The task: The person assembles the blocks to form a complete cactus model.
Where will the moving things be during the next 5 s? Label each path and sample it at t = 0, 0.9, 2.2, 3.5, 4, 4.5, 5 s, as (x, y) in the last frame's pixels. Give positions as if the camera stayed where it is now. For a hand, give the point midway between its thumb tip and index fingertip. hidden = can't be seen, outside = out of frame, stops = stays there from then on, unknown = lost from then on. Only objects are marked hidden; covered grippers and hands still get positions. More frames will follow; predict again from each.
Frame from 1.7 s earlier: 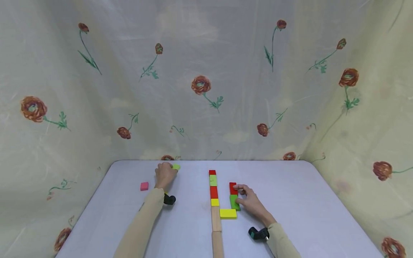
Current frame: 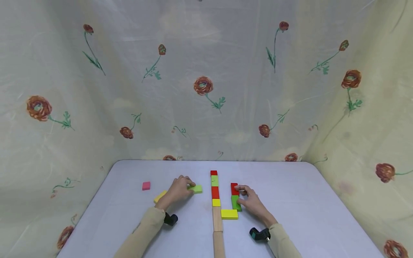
light green rectangular block: (195, 189) (203, 198) stops
left hand: (200, 185) (207, 193) (209, 191) (167, 188) (170, 192) stops

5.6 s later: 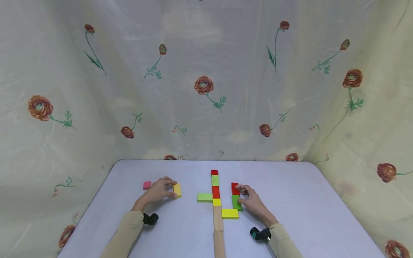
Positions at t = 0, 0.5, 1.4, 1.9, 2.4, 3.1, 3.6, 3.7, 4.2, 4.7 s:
pale yellow rectangular block: (177, 190) (188, 186) (197, 186) stops
left hand: (184, 186) (194, 182) (202, 182) (203, 184) (202, 182) (170, 173) (155, 178) stops

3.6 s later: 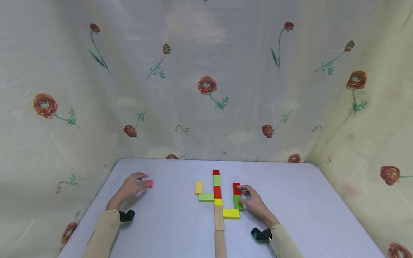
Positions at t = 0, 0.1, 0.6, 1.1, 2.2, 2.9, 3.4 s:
small pink square block: (149, 184) (149, 184) (149, 184) (151, 184) (186, 178) (197, 177) (199, 178)
left hand: (156, 178) (156, 178) (155, 180) (157, 180) (190, 175) (201, 174) (204, 174)

